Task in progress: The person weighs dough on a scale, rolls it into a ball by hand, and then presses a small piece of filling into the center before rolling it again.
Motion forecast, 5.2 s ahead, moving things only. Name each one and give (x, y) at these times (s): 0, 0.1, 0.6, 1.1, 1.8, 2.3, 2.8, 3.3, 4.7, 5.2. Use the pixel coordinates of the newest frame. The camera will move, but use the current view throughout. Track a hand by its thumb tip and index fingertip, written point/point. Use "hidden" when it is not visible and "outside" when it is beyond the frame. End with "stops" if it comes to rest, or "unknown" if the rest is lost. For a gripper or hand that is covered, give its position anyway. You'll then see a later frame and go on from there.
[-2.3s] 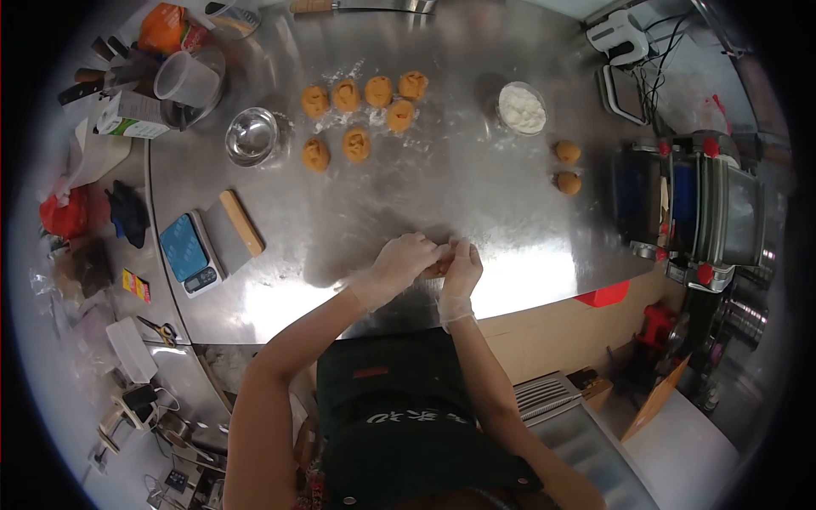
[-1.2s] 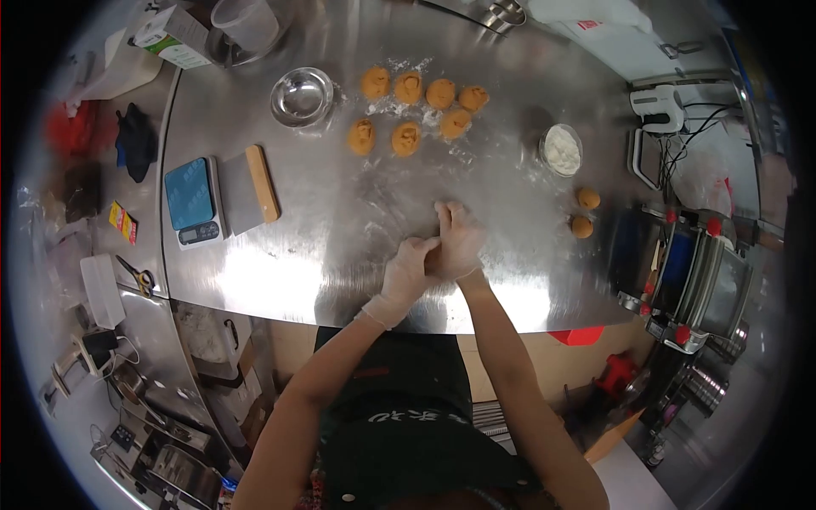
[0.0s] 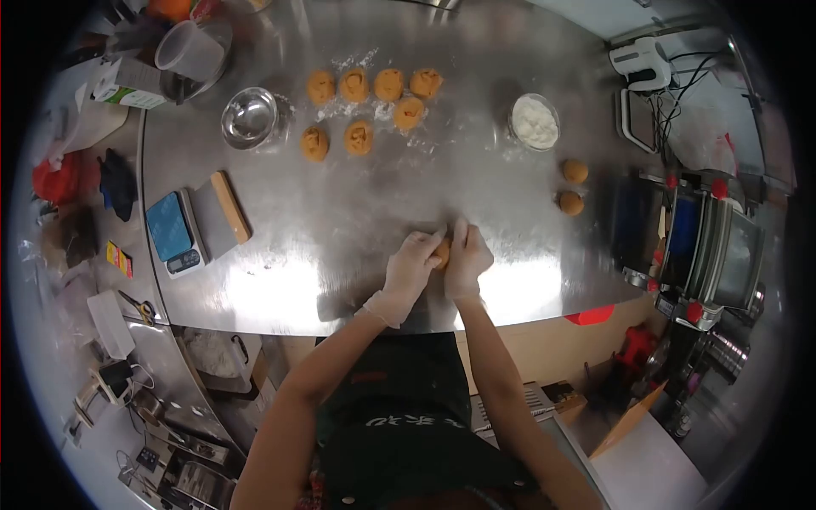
orange dough ball: (440, 255) (444, 257) (440, 281) (394, 242) (406, 282) (402, 276) (423, 298) (432, 302) (434, 306) (432, 296)
left hand: (436, 260)/(442, 232) (437, 263)/(446, 236) (439, 289)/(455, 260) (391, 258)/(390, 220) (402, 301)/(411, 266) (420, 276)/(408, 254) (463, 330)/(437, 257) (450, 293)/(444, 254) (445, 285)/(439, 238) (443, 301)/(447, 248)
right hand: (461, 227)/(459, 235) (460, 232)/(457, 243) (467, 252)/(466, 252) (412, 210)/(413, 207) (423, 253)/(427, 250) (432, 282)/(422, 267) (451, 280)/(417, 258) (461, 284)/(424, 254) (460, 274)/(429, 250) (449, 270)/(415, 253)

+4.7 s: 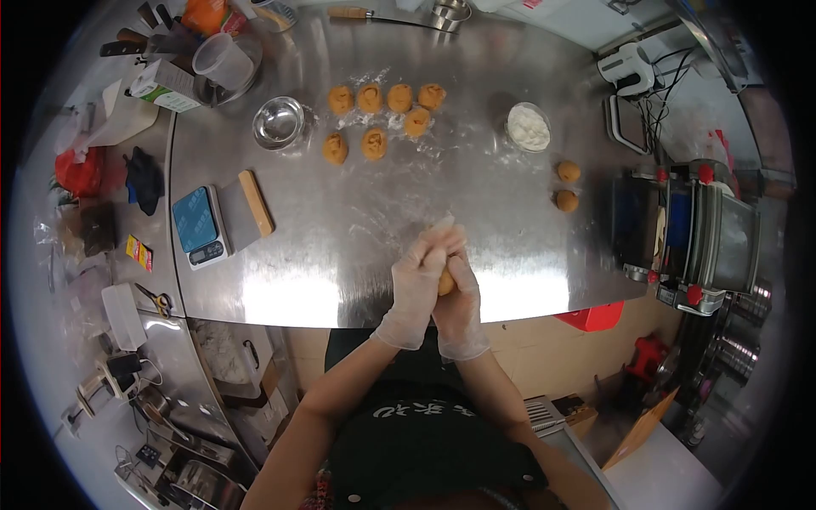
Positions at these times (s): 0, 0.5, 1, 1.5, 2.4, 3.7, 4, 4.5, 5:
orange dough ball: (442, 279) (440, 270) (437, 271) (428, 269) (401, 222) hidden hidden (399, 216) (400, 216)
left hand: (451, 260)/(446, 220) (450, 275)/(452, 226) (441, 258)/(450, 220) (431, 259)/(440, 231) (397, 234)/(384, 195) (398, 203)/(393, 175) (397, 201)/(392, 170) (400, 233)/(389, 198) (394, 199)/(385, 173)
right hand: (464, 249)/(437, 231) (454, 246)/(425, 234) (448, 239)/(418, 233) (447, 238)/(413, 235) (426, 218)/(423, 203) (400, 207)/(408, 190) (404, 215)/(408, 195) (416, 192)/(419, 172) (411, 207)/(415, 192)

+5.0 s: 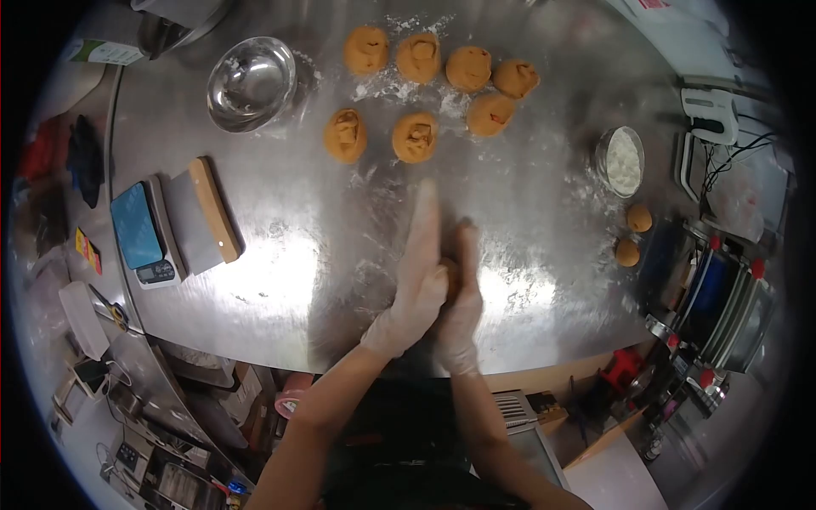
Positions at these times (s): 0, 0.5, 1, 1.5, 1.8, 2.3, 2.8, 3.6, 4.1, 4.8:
orange dough ball: (447, 278) (454, 273) (453, 277) (495, 286) (610, 276) (604, 272) stops
orange dough ball: (490, 113) (490, 113) (490, 113) (490, 113) (490, 113) (498, 207) (499, 295) (473, 306) (458, 296) (473, 298)
left hand: (452, 269)/(430, 196) (457, 303)/(439, 227) (417, 293)/(394, 235) (392, 272)/(400, 235) (400, 269)/(415, 236) (473, 130)/(510, 97) (500, 317)/(509, 265) (437, 317)/(437, 284) (424, 293)/(431, 272) (463, 294)/(464, 288)
right hand: (466, 266)/(468, 227) (480, 252)/(471, 201) (487, 277)/(490, 238) (469, 290)/(502, 259) (598, 270)/(624, 261) (570, 331)/(611, 312) (488, 322)/(528, 280) (470, 303)/(491, 273) (478, 250)/(487, 243) (488, 249)/(491, 249)

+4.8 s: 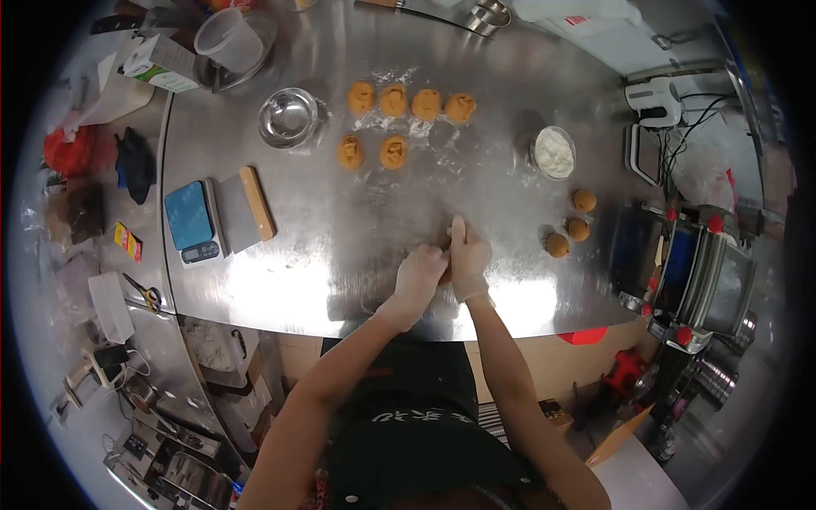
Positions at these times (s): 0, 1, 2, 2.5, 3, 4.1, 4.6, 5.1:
orange dough ball: (445, 266) (436, 259) (433, 262) (440, 258) (451, 268) (447, 286) (440, 285) (424, 275)
left hand: (437, 263)/(438, 261) (430, 281)/(439, 267) (434, 266)/(434, 252) (432, 267)/(430, 256) (443, 278)/(445, 265) (437, 284)/(451, 274) (431, 292)/(442, 273) (431, 284)/(425, 262)
right hand: (451, 227)/(454, 228) (453, 244)/(459, 238) (432, 227)/(442, 225) (448, 230)/(456, 226) (460, 250)/(463, 247) (471, 268)/(463, 264) (464, 265)/(465, 259) (425, 245)/(427, 239)

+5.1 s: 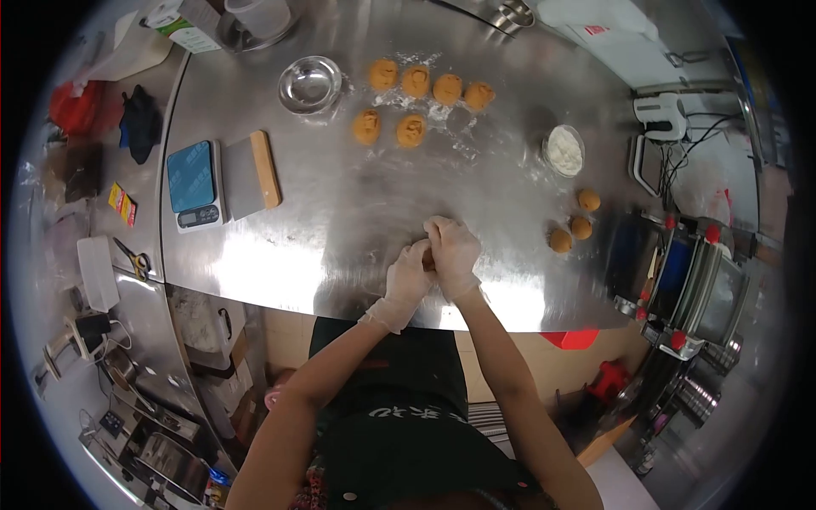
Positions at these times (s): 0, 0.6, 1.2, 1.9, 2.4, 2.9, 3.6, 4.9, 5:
orange dough ball: (430, 258) (442, 252) (463, 257) (461, 244) (433, 248) (432, 250) (448, 285) (471, 290) (473, 297)
left hand: (436, 267)/(432, 244) (445, 261)/(445, 243) (458, 266)/(464, 244) (451, 255)/(464, 221) (427, 254)/(440, 225) (426, 262)/(438, 234) (438, 293)/(443, 259) (486, 319)/(496, 259) (488, 321)/(505, 249)
right hand: (434, 226)/(436, 221) (449, 229)/(448, 211) (477, 232)/(482, 231) (483, 225)/(477, 225) (454, 216)/(454, 214) (452, 231)/(454, 232) (469, 276)/(463, 271) (492, 270)/(465, 246) (490, 261)/(453, 251)

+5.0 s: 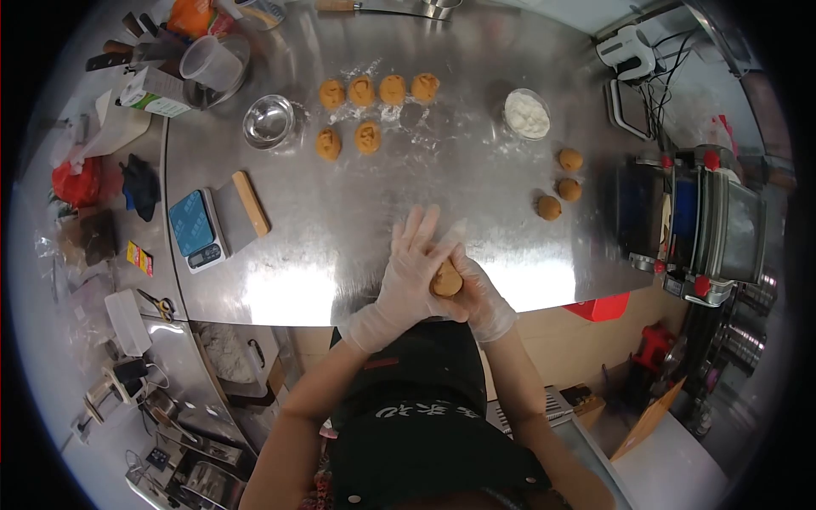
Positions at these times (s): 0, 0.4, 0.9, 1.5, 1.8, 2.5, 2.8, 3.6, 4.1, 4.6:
orange dough ball: (445, 279) (448, 277) (448, 282) (434, 278) (420, 276) (394, 271) (392, 265) (383, 211) (381, 209) (389, 210)
left hand: (465, 301)/(462, 225) (470, 307)/(463, 236) (472, 300)/(470, 234) (435, 263)/(438, 229) (425, 264)/(434, 231) (406, 267)/(411, 240) (398, 244)/(402, 227) (374, 231)/(372, 195) (374, 206)/(369, 175) (394, 225)/(382, 187)
right hand: (456, 240)/(422, 239) (457, 243)/(427, 235) (461, 246)/(425, 244) (460, 248)/(430, 231) (426, 251)/(402, 241) (412, 252)/(388, 234) (415, 243)/(389, 228) (401, 219)/(401, 193) (398, 209)/(408, 183) (399, 195)/(405, 175)

